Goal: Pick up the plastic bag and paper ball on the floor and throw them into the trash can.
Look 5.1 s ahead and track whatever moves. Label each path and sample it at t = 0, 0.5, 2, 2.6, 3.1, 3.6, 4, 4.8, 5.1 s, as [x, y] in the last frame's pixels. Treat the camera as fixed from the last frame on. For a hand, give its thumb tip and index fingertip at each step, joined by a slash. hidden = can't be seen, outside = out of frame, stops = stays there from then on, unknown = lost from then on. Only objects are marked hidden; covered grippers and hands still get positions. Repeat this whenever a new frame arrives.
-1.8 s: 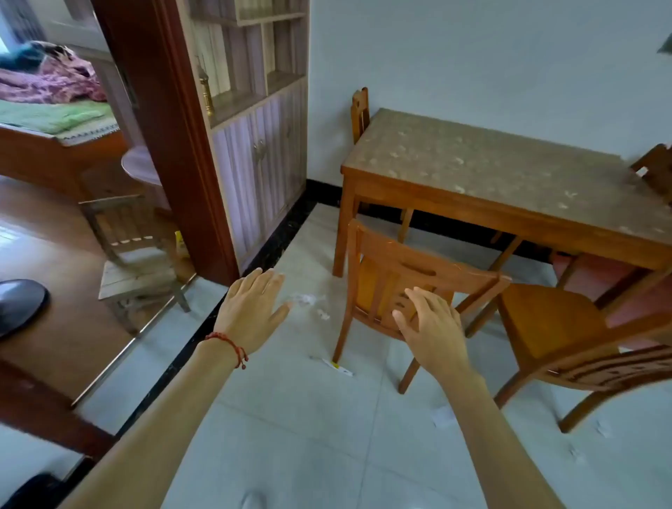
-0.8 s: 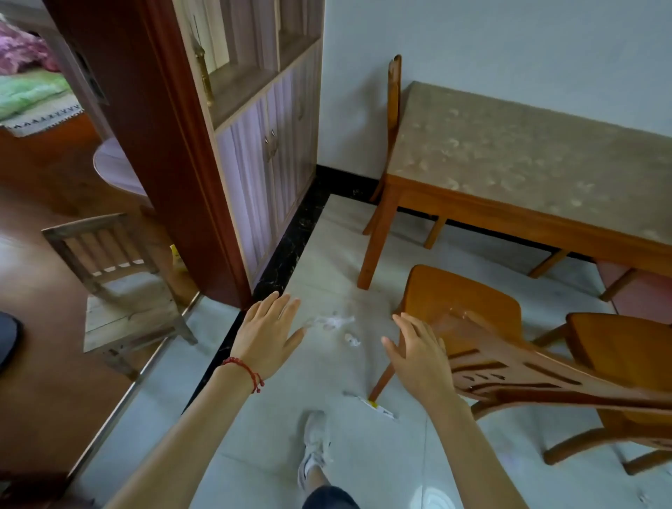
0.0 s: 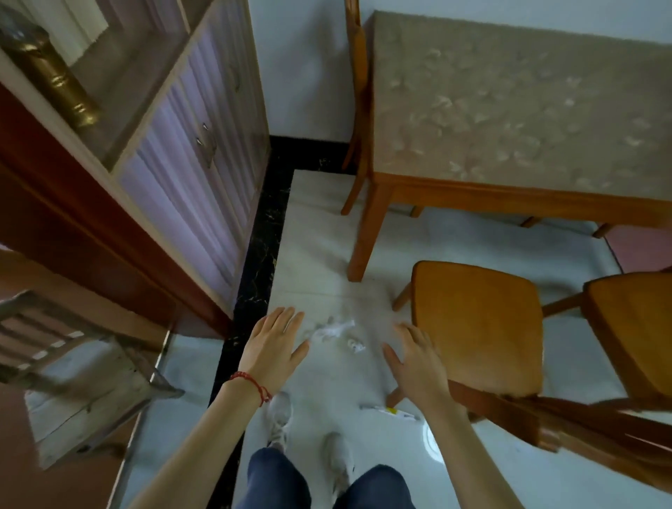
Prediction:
clear crumpled plastic bag: [331, 331] [331, 331] [335, 325] [327, 325] [319, 332] [321, 326] [318, 318] [305, 262] [293, 242]
white crumpled paper ball: [356, 344] [356, 344] [356, 344] [356, 344] [352, 343] [353, 338] [355, 328] [354, 278] [354, 259]
left hand: [311, 335]/[301, 308] [307, 302]/[302, 297] [334, 330]/[325, 322] [328, 331]/[325, 333] [322, 338]/[318, 340] [323, 331]/[317, 332] [319, 322]/[312, 321] [307, 270]/[296, 275] [295, 251]/[287, 255]
right hand: [382, 340]/[394, 321] [367, 321]/[379, 314] [359, 344]/[364, 337] [354, 344]/[360, 336] [349, 342]/[349, 340] [350, 336]/[350, 334] [351, 326]/[352, 323] [350, 273]/[349, 271] [349, 253]/[349, 251]

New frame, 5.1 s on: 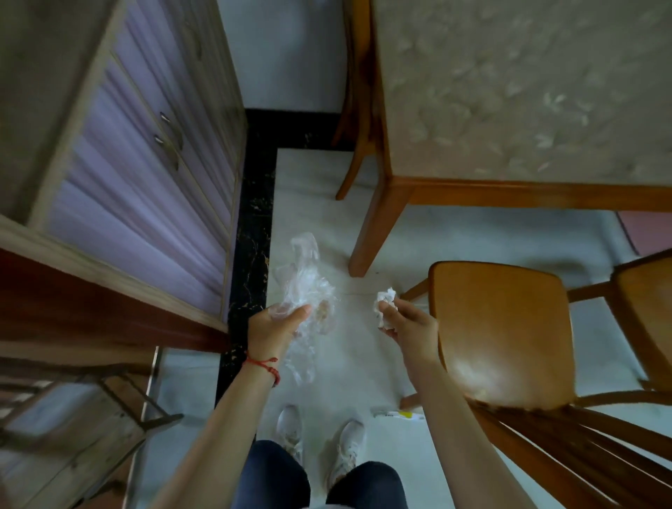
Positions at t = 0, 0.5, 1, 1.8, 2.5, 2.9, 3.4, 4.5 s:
clear crumpled plastic bag: [306, 292] [277, 288] [246, 404] outside outside outside outside outside
white crumpled paper ball: [385, 305] [375, 293] [351, 334] outside outside outside outside outside
left hand: [309, 303]/[299, 310] [278, 310]/[262, 310] [259, 431]/[254, 456] outside outside outside unknown
right hand: [380, 302]/[380, 299] [370, 293]/[369, 288] [349, 353]/[348, 349] outside outside outside outside outside

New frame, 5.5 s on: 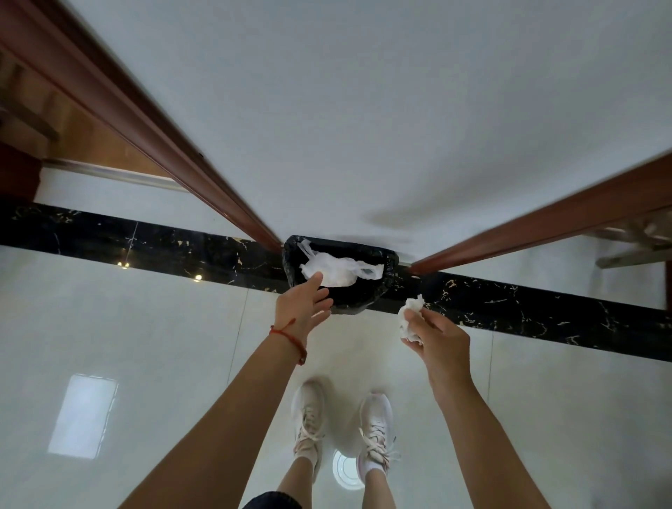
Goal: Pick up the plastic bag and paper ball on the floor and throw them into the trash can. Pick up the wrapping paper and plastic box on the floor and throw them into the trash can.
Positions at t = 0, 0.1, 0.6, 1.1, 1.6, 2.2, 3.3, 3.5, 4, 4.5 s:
clear crumpled plastic bag: [336, 269] [330, 281] [330, 281] [330, 281] [330, 281] hidden hidden hidden hidden hidden
white crumpled paper ball: [412, 317] [410, 315] [375, 295] [354, 272] [354, 272] [354, 272] hidden hidden hidden hidden
left hand: [321, 275]/[324, 283] [322, 281]/[315, 283] [307, 312]/[294, 285] [300, 307]/[286, 284] [312, 309]/[296, 273] [394, 375]/[348, 282] unknown
right hand: [405, 310]/[407, 305] [404, 308]/[406, 302] [364, 292]/[362, 292] [359, 274]/[373, 270] [390, 309]/[405, 282] [572, 398]/[582, 313] unknown

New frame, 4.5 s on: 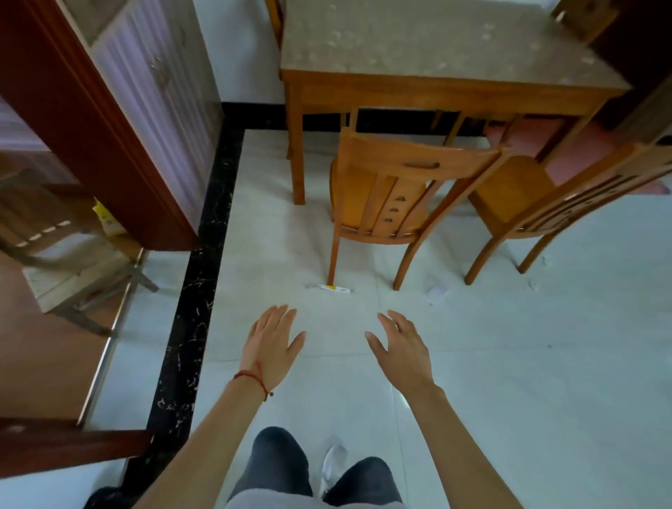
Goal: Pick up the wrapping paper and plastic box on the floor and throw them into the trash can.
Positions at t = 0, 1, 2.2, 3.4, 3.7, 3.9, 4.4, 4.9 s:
long white and yellow wrapper: [332, 288] [332, 288] [332, 288] [332, 290] [339, 297] [346, 297] [369, 293] [416, 275]
left hand: [303, 328]/[293, 303] [329, 238]/[323, 228] [340, 294]/[336, 287] [326, 288]/[329, 289] [334, 294]/[335, 295] [341, 294]/[341, 296] [362, 288]/[363, 290] [409, 268]/[409, 271]
right hand: [369, 330]/[379, 311] [374, 249]/[383, 244] [366, 301]/[371, 295] [366, 305]/[369, 300] [369, 308]/[373, 303] [375, 310]/[380, 305] [402, 310]/[410, 306] [452, 295]/[458, 300]

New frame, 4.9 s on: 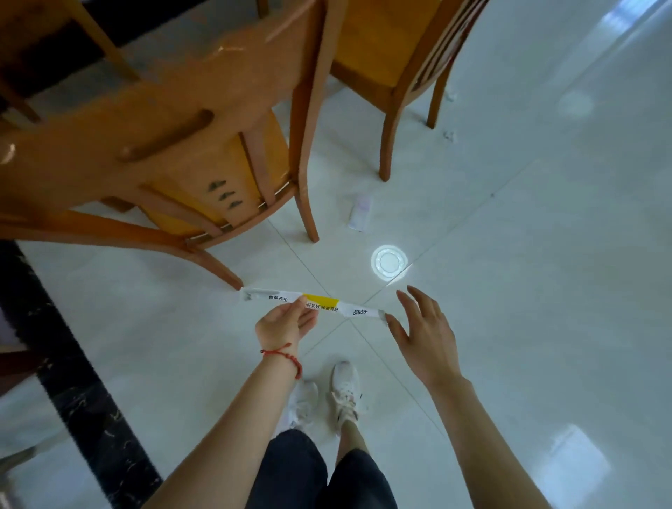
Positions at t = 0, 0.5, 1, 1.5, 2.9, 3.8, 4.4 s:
long white and yellow wrapper: [320, 304] [376, 304] [505, 255] [491, 179] [441, 185] [362, 247] [353, 257]
left hand: [304, 296]/[307, 303] [361, 289]/[362, 300] [495, 243]/[501, 250] [477, 170]/[487, 173] [430, 192]/[441, 191] [357, 252]/[361, 251] [349, 261]/[352, 261]
right hand: [388, 312]/[398, 298] [523, 351]/[513, 344] outside/[663, 314] outside/[651, 175] [459, 107]/[437, 102] [382, 195]/[371, 188] [367, 210]/[351, 205]

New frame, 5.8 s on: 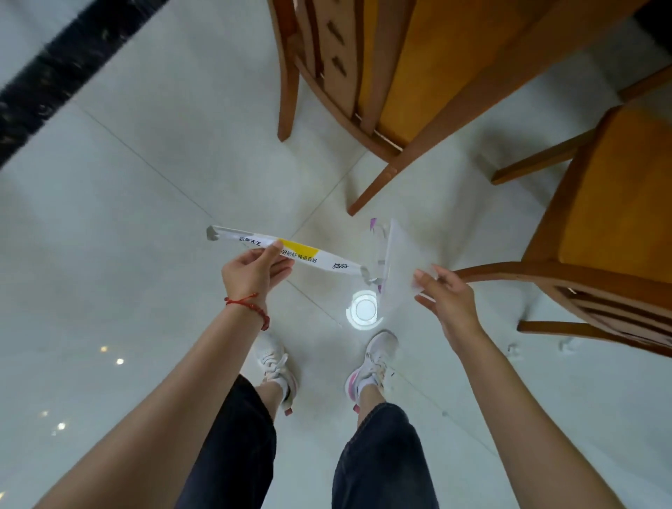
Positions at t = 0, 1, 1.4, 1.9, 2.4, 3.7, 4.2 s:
long white and yellow wrapper: [297, 252] outside outside outside outside outside outside
translucent plastic box: [401, 268] [201, 256] outside outside outside outside outside
left hand: [280, 241]/[282, 249] outside outside outside outside outside outside
right hand: [415, 272]/[425, 266] [219, 250]/[250, 239] outside/[10, 336] outside outside outside outside

